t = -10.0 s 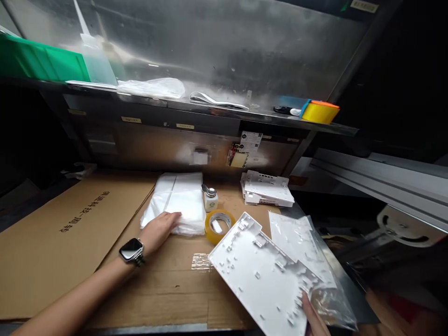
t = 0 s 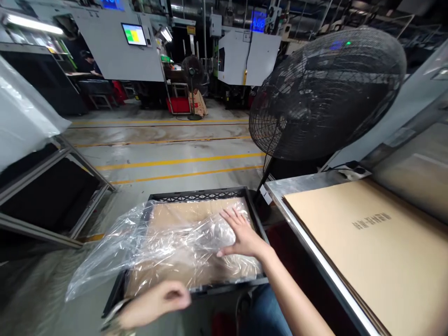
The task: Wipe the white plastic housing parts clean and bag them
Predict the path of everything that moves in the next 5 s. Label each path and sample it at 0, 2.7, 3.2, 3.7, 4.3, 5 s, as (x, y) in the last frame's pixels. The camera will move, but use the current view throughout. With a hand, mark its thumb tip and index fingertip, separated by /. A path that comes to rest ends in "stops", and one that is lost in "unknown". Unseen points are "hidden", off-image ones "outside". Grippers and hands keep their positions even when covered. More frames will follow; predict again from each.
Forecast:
large clear plastic liner bag: (178, 247) (199, 248) (200, 246) (199, 243) (200, 244) (204, 241)
left hand: (192, 302)/(188, 306) (211, 210)/(210, 216) (206, 210)/(206, 225) (200, 215)/(202, 219) (191, 233)/(184, 235) (225, 223)/(223, 223)
right hand: (219, 257)/(220, 213) (200, 225)/(202, 222) (202, 230)/(201, 231) (204, 205)/(208, 214) (225, 226)/(228, 225) (229, 224)/(232, 225)

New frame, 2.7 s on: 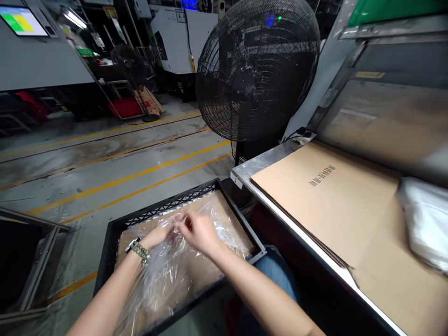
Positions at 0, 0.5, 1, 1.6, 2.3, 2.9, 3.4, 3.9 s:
large clear plastic liner bag: (178, 261) (179, 259) (179, 255) (185, 253) stops
left hand: (183, 216)/(185, 221) (177, 218)/(182, 232) (174, 225)/(176, 229) (172, 245)/(165, 251) (206, 222)/(204, 221) (203, 234)/(203, 232) (201, 231)/(199, 231) (199, 229)/(196, 229)
right hand: (172, 237)/(175, 233) (177, 241)/(176, 242) (173, 213)/(182, 221) (207, 225)/(210, 222) (210, 221)/(213, 221) (203, 219)/(206, 220) (201, 242)/(204, 238) (194, 229)/(196, 225)

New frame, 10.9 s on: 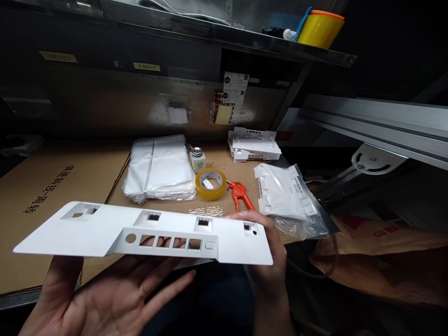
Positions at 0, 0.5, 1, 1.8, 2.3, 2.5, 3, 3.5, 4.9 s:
white plastic housing: (150, 233) (158, 230) (165, 227) (191, 223) (177, 219) (172, 224) (169, 229) (176, 218) (176, 228)
right hand: (240, 238)/(241, 218) (239, 238)/(244, 220) (238, 234)/(241, 218) (249, 220)/(246, 204) (249, 214)/(250, 197) (249, 228)/(237, 214) (248, 235)/(236, 216) (230, 232)/(226, 218) (226, 215)/(220, 207)

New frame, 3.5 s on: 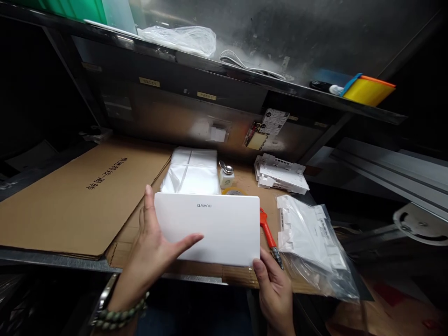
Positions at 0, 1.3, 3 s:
white plastic housing: (208, 229) (204, 238) (188, 205)
left hand: (198, 226)/(143, 185) (186, 248)/(190, 245) (71, 229)/(145, 195)
right hand: (254, 259)/(251, 242) (248, 239)/(242, 229) (264, 205)/(252, 203)

